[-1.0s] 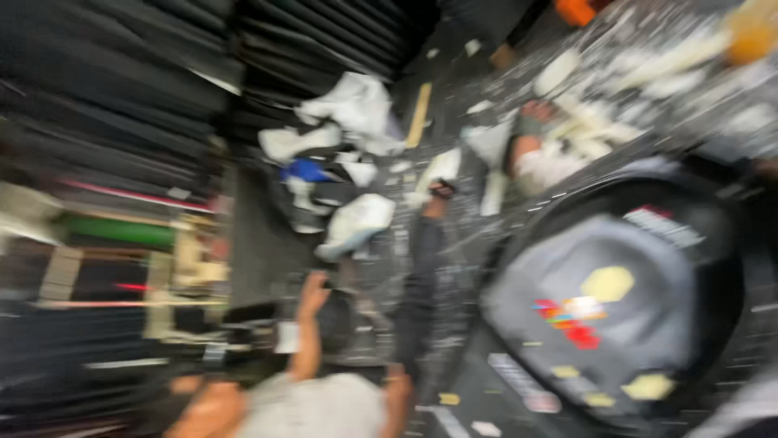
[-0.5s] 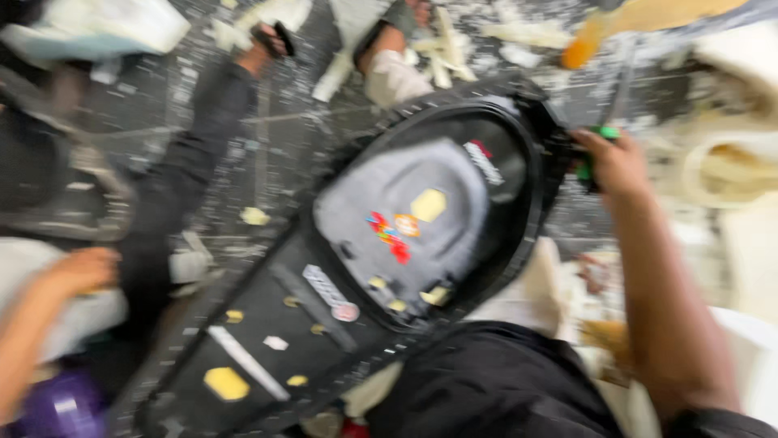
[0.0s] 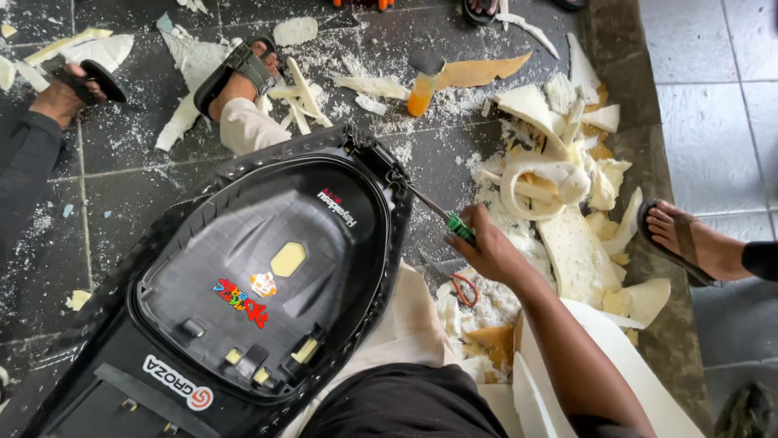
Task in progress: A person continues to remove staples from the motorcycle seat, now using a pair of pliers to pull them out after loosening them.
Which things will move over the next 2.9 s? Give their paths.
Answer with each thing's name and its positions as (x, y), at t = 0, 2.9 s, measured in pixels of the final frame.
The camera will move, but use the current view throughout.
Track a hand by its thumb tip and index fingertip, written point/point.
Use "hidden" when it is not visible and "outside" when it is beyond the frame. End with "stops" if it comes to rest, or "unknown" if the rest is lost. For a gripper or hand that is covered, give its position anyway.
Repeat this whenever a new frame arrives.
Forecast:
green-handled pliers: (452, 221) (449, 248)
right hand: (452, 244)/(462, 231) (457, 275)/(477, 272)

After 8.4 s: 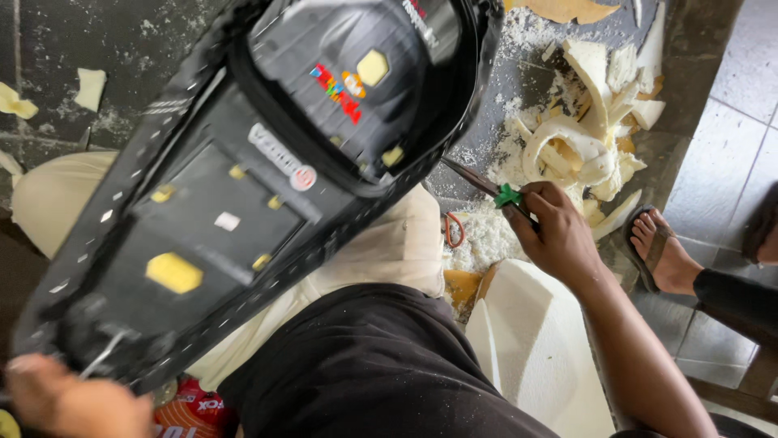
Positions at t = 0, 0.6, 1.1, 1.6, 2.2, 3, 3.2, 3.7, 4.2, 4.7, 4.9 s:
black motorcycle seat: (267, 176) (284, 158) (281, 159) (280, 156) (278, 157) (280, 159) (280, 159) (277, 157) (276, 157) (279, 158) (270, 157)
green-handled pliers: (503, 195) (514, 147) (508, 133) (494, 153) (506, 139) (492, 146) (497, 145) (488, 141) (487, 178) (492, 143) (490, 161)
left hand: (137, 370)/(23, 372) (62, 346)/(77, 321) (59, 341)/(82, 319) (60, 341)/(61, 328) (55, 339)/(80, 313) (52, 341)/(66, 309) (55, 338)/(71, 309) (56, 337)/(58, 304) (52, 344)/(68, 326) (54, 348)/(46, 316) (48, 351)/(52, 320)
right hand: (511, 218)/(521, 221) (511, 172)/(533, 164) (506, 158)/(523, 146) (513, 156)/(516, 189) (504, 159)/(525, 151) (489, 173)/(513, 160) (497, 170)/(519, 157) (488, 165)/(514, 152) (505, 182)/(492, 214) (492, 170)/(516, 155) (509, 160)/(497, 192)

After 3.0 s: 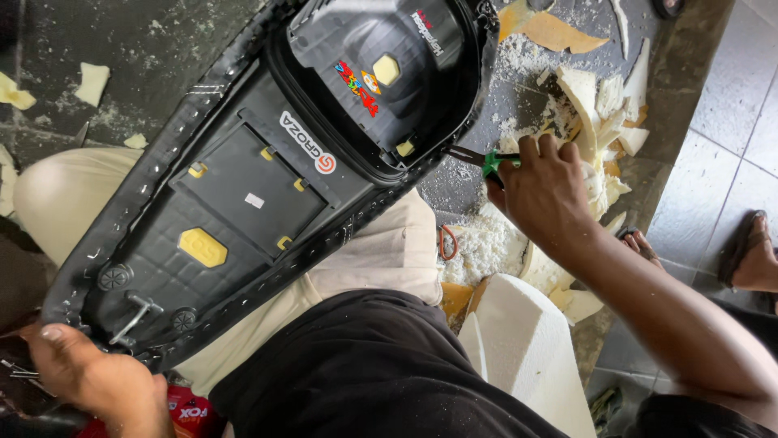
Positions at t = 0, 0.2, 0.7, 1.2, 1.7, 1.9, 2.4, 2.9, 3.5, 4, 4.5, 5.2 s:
black motorcycle seat: (286, 164) (286, 164) (283, 162) (282, 162) (285, 163) (277, 161) (272, 159) (271, 160) (275, 162) (271, 162) stops
green-handled pliers: (491, 163) (497, 162) (488, 158) (484, 193) (491, 160) (488, 177) (467, 184) (455, 190) (447, 214) (434, 208) (430, 201) (424, 197)
left hand: (45, 336)/(59, 304) (48, 334)/(63, 305) (49, 332)/(52, 298) (43, 340)/(59, 322) (46, 344)/(38, 311) (39, 347)/(44, 315) (39, 332)/(41, 303) (40, 330)/(46, 304) (37, 332)/(66, 319) (41, 334)/(64, 318) (39, 334)/(63, 315) (46, 334)/(54, 313)
right hand: (488, 188)/(511, 177) (495, 186)/(517, 175) (487, 181)/(512, 170) (502, 198)/(488, 229) (490, 186)/(513, 173) (506, 177)/(493, 207) (475, 191)/(482, 220) (466, 202)/(482, 232) (469, 212)/(458, 253) (444, 215)/(469, 240) (430, 226)/(449, 213) (429, 221)/(447, 206)

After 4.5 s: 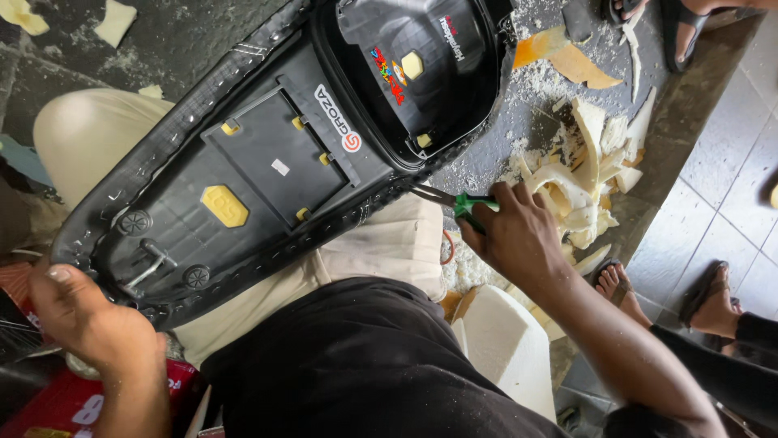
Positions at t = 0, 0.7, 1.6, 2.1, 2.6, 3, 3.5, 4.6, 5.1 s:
black motorcycle seat: (312, 137) (311, 140) (313, 133) (306, 137) (306, 139) (305, 137) (302, 139) stops
green-handled pliers: (461, 204) (457, 199) (425, 226) (442, 221) (442, 227) (405, 229) (409, 235) (381, 240) (376, 259)
left hand: (59, 274)/(80, 258) (62, 275)/(69, 254) (61, 268)/(86, 258) (56, 270)/(69, 244) (52, 268)/(70, 243) (49, 269)/(64, 243) (54, 269)/(59, 244) (49, 264)/(65, 239) (44, 266)/(64, 241)
right hand: (459, 228)/(475, 219) (459, 224)/(477, 212) (442, 238)/(438, 257) (443, 247)/(453, 241) (451, 248)/(453, 249) (409, 258)/(433, 249) (414, 263)/(426, 258) (390, 266)/(417, 265) (384, 242)/(389, 285)

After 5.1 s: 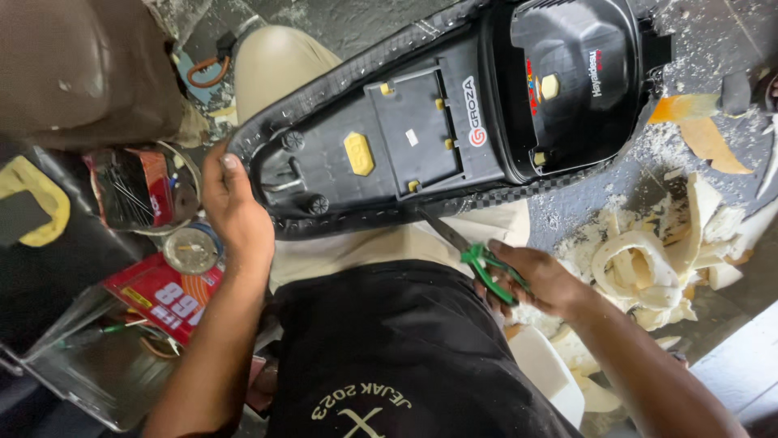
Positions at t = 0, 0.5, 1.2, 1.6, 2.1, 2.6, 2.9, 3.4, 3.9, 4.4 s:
black motorcycle seat: (447, 124) (446, 127) (444, 125) (440, 125) (438, 124) (437, 127) (439, 129) (474, 122) (505, 115) (542, 65)
green-handled pliers: (473, 254) (459, 255) (433, 254) (404, 244) (408, 249) (406, 249) (392, 254) (567, 212) (613, 148) (601, 241)
left hand: (223, 161)/(239, 147) (224, 168)/(235, 148) (228, 165)/(238, 147) (227, 162)/(237, 141) (229, 167)/(240, 147) (232, 164)/(240, 142) (222, 164)/(234, 140) outside (473, 96)/(452, 86) (510, 68)/(477, 48)
right hand: (489, 240)/(475, 282) (475, 260)/(477, 296) (449, 261)/(458, 290) (406, 270)/(437, 273) (409, 274)/(434, 275) (409, 274)/(433, 276) (408, 267)/(429, 286) (552, 227)/(544, 218) (601, 161)/(586, 165) (579, 259)/(586, 275)

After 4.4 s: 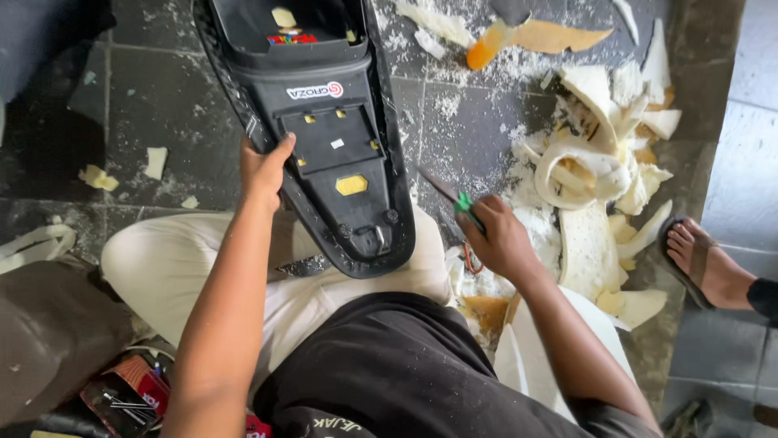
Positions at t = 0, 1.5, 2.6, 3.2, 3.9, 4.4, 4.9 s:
black motorcycle seat: (322, 112) (324, 119) (325, 128) stops
green-handled pliers: (462, 203) (458, 252) (448, 274) (443, 280) (440, 282) (433, 287) (411, 289)
right hand: (455, 229)/(473, 236) (458, 274)/(474, 266) (452, 287)/(484, 301) (459, 286)/(466, 306) (447, 302)/(461, 302) (446, 303)/(462, 313) (422, 300)/(450, 319)

